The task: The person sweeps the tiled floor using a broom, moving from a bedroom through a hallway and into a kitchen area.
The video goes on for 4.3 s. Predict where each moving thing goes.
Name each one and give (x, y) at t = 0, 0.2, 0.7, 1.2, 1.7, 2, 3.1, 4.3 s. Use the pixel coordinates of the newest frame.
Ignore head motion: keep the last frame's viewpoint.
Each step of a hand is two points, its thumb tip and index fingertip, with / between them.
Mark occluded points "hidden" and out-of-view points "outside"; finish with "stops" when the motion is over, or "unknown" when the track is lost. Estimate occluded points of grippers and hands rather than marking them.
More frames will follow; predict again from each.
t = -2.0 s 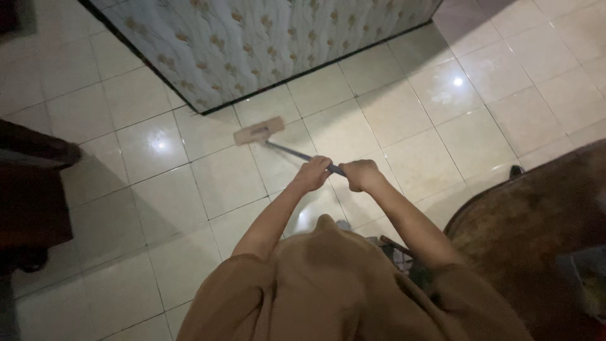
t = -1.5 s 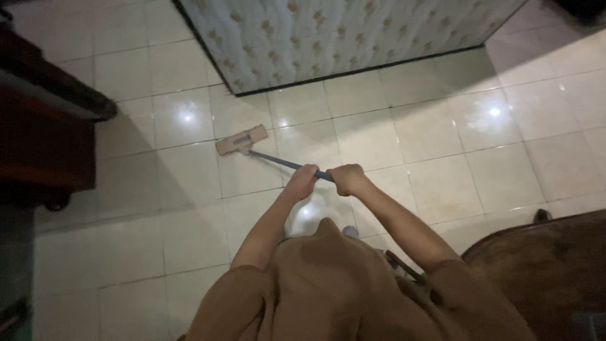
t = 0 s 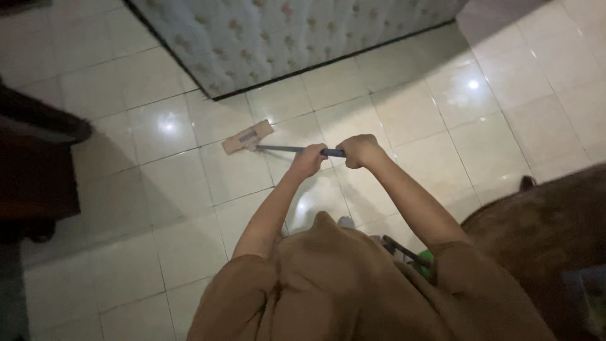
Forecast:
flat mop with beige head and blue handle: (284, 149) (262, 152) (230, 184) (292, 163) (322, 145) (304, 147) (243, 174) (301, 149)
left hand: (326, 158)/(325, 154) (302, 161)/(301, 159) (278, 189)/(278, 185) (335, 166)/(340, 163) (345, 173)/(352, 172) (330, 175)/(337, 168) (281, 184)/(281, 176) (338, 173)/(340, 168)
right hand: (357, 162)/(347, 159) (328, 166)/(320, 163) (305, 190)/(293, 186) (377, 169)/(364, 165) (376, 192)/(372, 182) (355, 193)/(351, 181) (307, 191)/(299, 183) (366, 188)/(357, 178)

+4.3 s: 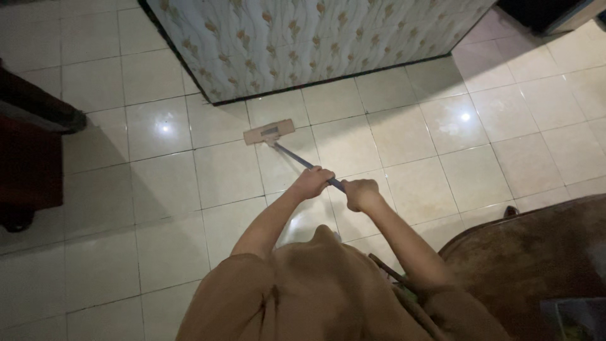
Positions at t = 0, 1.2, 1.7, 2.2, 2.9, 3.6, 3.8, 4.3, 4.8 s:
flat mop with beige head and blue handle: (295, 157) (269, 174) (337, 150) (295, 140) (240, 168) (307, 153) (306, 151) (277, 144) (253, 170)
left hand: (330, 184)/(332, 179) (313, 187)/(317, 183) (350, 173)/(355, 172) (324, 167)/(325, 159) (282, 178)/(284, 178) (334, 182)/(336, 179) (327, 184)/(330, 182) (311, 168)/(310, 161) (295, 170)/(290, 163)
right hand: (355, 200)/(348, 190) (347, 196)/(333, 183) (371, 193)/(368, 185) (348, 180)/(339, 170) (318, 188)/(302, 177) (359, 204)/(356, 193) (349, 200)/(348, 197) (329, 173)/(324, 171) (318, 164)/(309, 165)

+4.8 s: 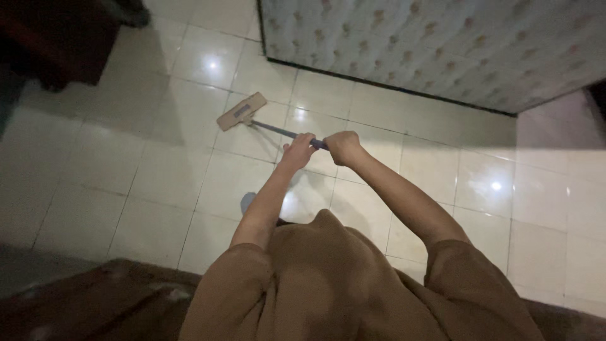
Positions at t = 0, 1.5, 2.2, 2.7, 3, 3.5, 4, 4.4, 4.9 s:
flat mop with beige head and blue handle: (277, 130) (328, 141) (289, 159) (347, 154) (319, 151) (297, 158) (341, 159) (314, 146) (293, 158)
left hand: (316, 149)/(314, 140) (349, 181)/(351, 178) (326, 186)/(332, 182) (353, 191)/(360, 191) (333, 192)/(339, 185) (328, 192)/(331, 184) (359, 194)/(362, 190) (334, 179)/(342, 171) (329, 186)/(331, 179)
right hand: (340, 153)/(331, 150) (364, 194)/(363, 186) (363, 205)/(348, 189) (370, 221)/(371, 203) (354, 217)/(351, 199) (353, 214)/(345, 194) (378, 218)/(377, 208) (362, 202)/(354, 185) (361, 206)/(349, 192)

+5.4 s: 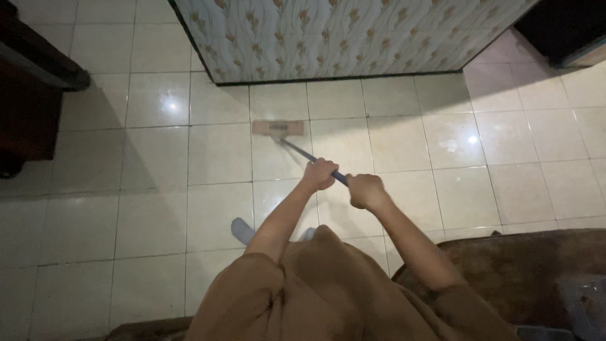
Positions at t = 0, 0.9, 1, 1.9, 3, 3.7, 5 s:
flat mop with beige head and blue handle: (304, 153) (262, 164) (271, 164) (299, 142) (222, 118) (185, 119) (276, 166)
left hand: (330, 176)/(333, 174) (302, 184)/(301, 179) (313, 181)/(311, 178) (320, 178)/(321, 172) (257, 138)/(257, 135) (218, 144)/(218, 141) (312, 175)/(308, 168)
right hand: (358, 195)/(352, 184) (333, 196)/(319, 182) (346, 193)/(333, 182) (337, 199)/(333, 181) (274, 146)/(272, 140) (232, 156)/(229, 147) (343, 178)/(327, 170)

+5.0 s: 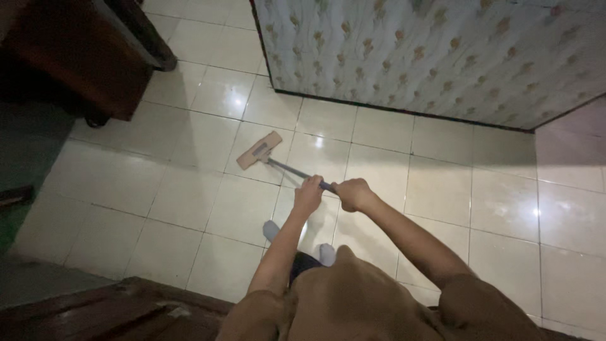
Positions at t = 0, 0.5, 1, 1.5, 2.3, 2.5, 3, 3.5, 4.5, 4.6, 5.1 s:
flat mop with beige head and blue handle: (291, 170) (323, 185) (305, 208) (314, 207) (328, 191) (299, 208) (322, 216) (340, 195) (302, 231) (311, 222) (329, 201)
left hand: (323, 188)/(322, 181) (352, 195)/(354, 194) (338, 202)/(334, 199) (356, 204)/(354, 200) (355, 212)/(355, 203) (337, 226)/(337, 216) (358, 224)/(360, 223) (369, 214)/(371, 208) (339, 217)/(339, 215) (346, 215)/(348, 213) (359, 214)/(360, 209)
right hand: (349, 199)/(337, 187) (388, 206)/(377, 198) (370, 201)/(357, 199) (387, 208)/(379, 199) (379, 225)/(372, 214) (368, 236)/(354, 223) (397, 235)/(386, 227) (402, 232)/(388, 219) (376, 216)/(370, 213) (384, 217)/(378, 215) (388, 229)/(386, 220)

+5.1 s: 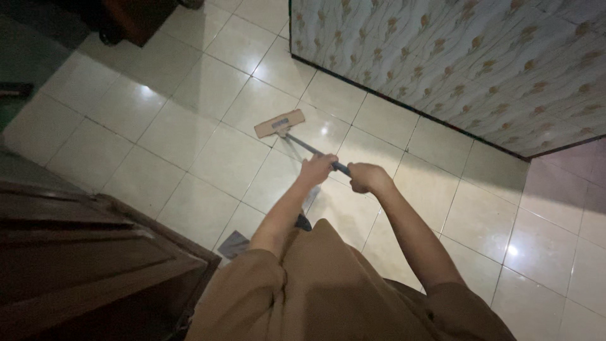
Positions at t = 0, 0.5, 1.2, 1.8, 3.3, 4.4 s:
flat mop with beige head and blue handle: (307, 147) (275, 159) (289, 162) (290, 147) (296, 151) (299, 150)
left hand: (332, 168)/(335, 164) (309, 185)/(309, 179) (320, 172)/(322, 171) (319, 173)/(321, 166) (321, 172)/(328, 172) (318, 173)/(325, 175)
right hand: (354, 183)/(355, 176) (335, 202)/(328, 189) (355, 178)/(350, 174) (343, 187)/(335, 174) (354, 189)/(349, 180) (347, 194)/(342, 183)

